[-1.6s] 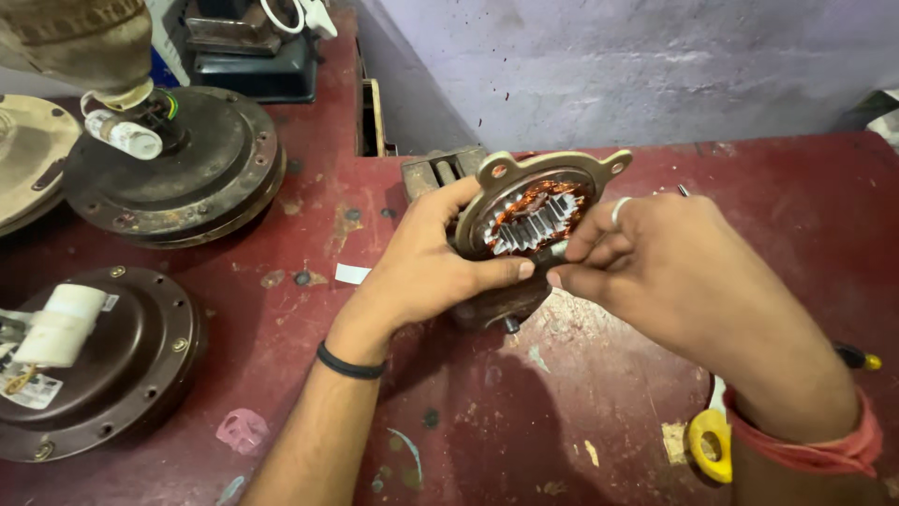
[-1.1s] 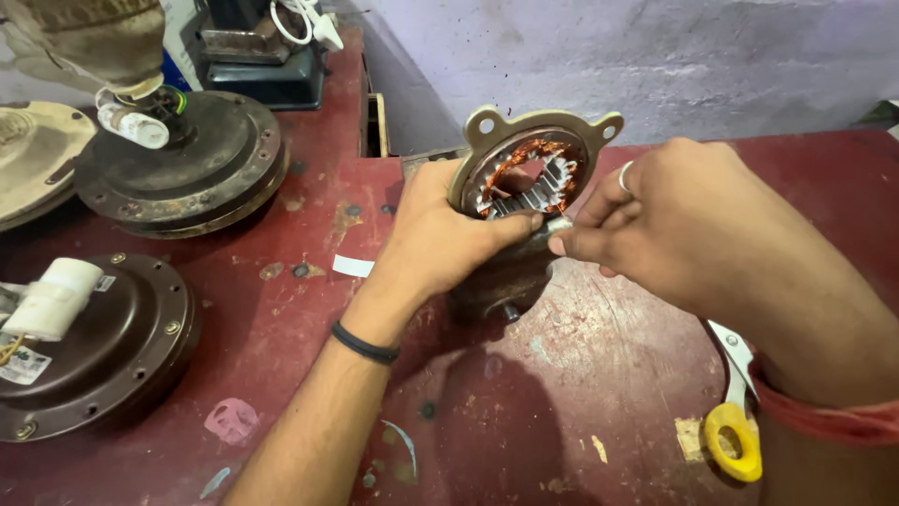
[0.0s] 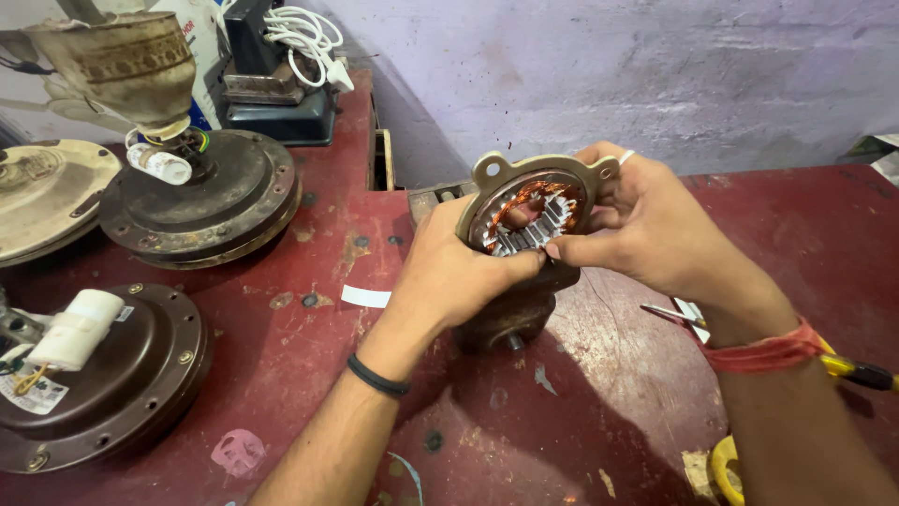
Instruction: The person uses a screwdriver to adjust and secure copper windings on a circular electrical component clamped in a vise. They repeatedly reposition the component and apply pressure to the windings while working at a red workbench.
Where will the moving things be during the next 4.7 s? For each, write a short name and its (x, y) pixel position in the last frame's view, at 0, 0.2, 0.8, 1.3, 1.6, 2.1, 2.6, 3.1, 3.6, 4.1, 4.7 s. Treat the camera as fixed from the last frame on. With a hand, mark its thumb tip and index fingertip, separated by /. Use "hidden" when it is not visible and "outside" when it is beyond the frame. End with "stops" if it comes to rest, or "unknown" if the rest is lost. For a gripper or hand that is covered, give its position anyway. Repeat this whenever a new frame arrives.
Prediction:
left hand: (540, 257)/(528, 224) (536, 256)/(525, 223) (545, 252)/(531, 184) (549, 255)/(541, 201) (546, 249)/(537, 201) (550, 238)/(529, 189) (550, 247)/(531, 184) (541, 251)/(525, 180) (543, 253)/(525, 184) (545, 249)/(522, 176) (547, 270)/(526, 196)
right hand: (555, 249)/(551, 183) (553, 250)/(554, 185) (555, 249)/(559, 186) (570, 254)/(593, 238) (628, 286)/(624, 311) (566, 237)/(559, 210) (560, 244)/(566, 176) (561, 247)/(580, 179) (557, 249)/(560, 170) (555, 249)/(576, 186) (584, 248)/(580, 181)

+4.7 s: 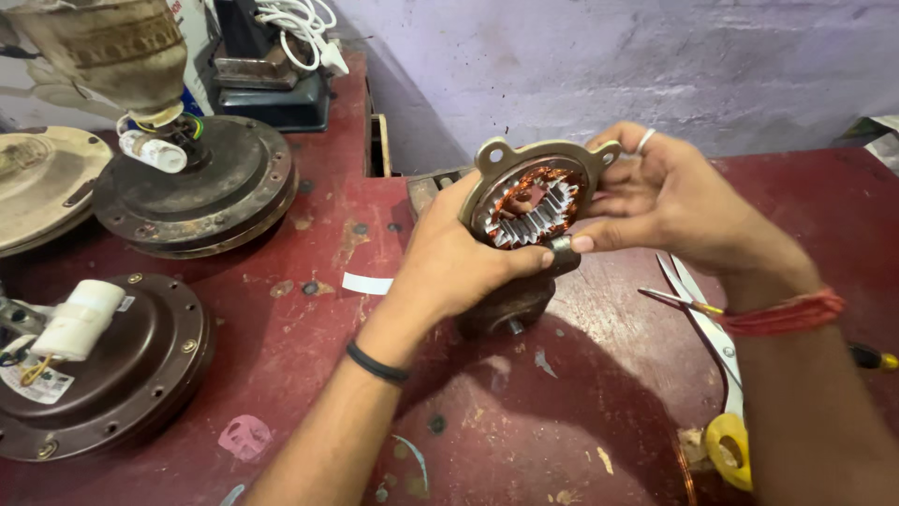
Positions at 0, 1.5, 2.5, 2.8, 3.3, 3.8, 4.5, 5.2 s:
left hand: (546, 261)/(526, 187) (508, 254)/(469, 159) (506, 283)/(476, 253) (549, 239)/(508, 161) (533, 244)/(528, 187) (533, 241)/(527, 201) (539, 239)/(526, 205) (545, 238)/(505, 195)
right hand: (583, 239)/(579, 172) (675, 310)/(659, 320) (652, 282)/(661, 286) (651, 273)/(667, 282) (599, 274)/(623, 261) (556, 269)/(579, 264) (577, 241)/(582, 231) (600, 233)/(611, 192)

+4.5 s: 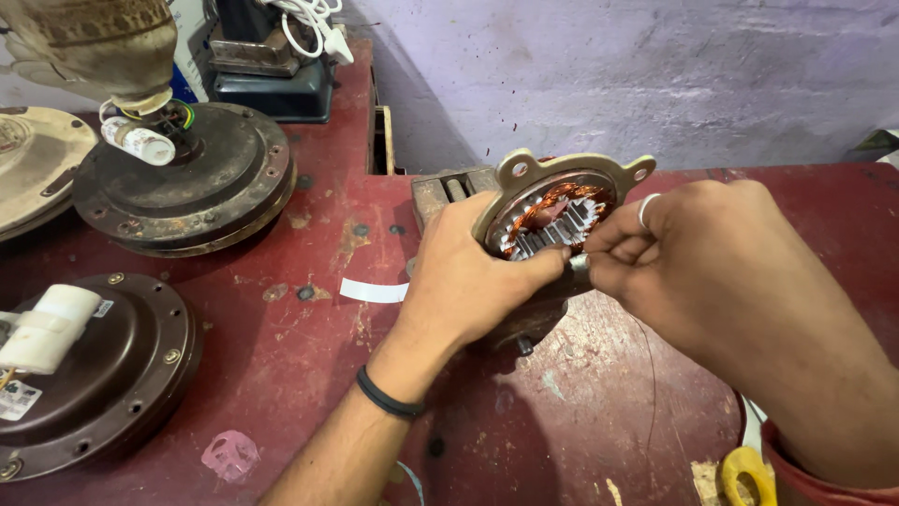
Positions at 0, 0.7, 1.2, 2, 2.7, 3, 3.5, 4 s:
circular motor stator with copper windings: (555, 215) (557, 211) (564, 222) (571, 224) (560, 213) stops
left hand: (560, 256)/(546, 217) (567, 256)/(524, 205) (542, 275)/(524, 224) (544, 261)/(522, 239) (545, 265)/(534, 229) (554, 256)/(535, 223) (541, 249)/(534, 216) (542, 254)/(534, 218)
right hand: (601, 260)/(606, 249) (625, 250)/(637, 205) (569, 274)/(563, 198) (573, 273)/(591, 205) (618, 286)/(632, 257) (614, 288)/(623, 275) (590, 315)/(567, 270) (609, 326)/(561, 267)

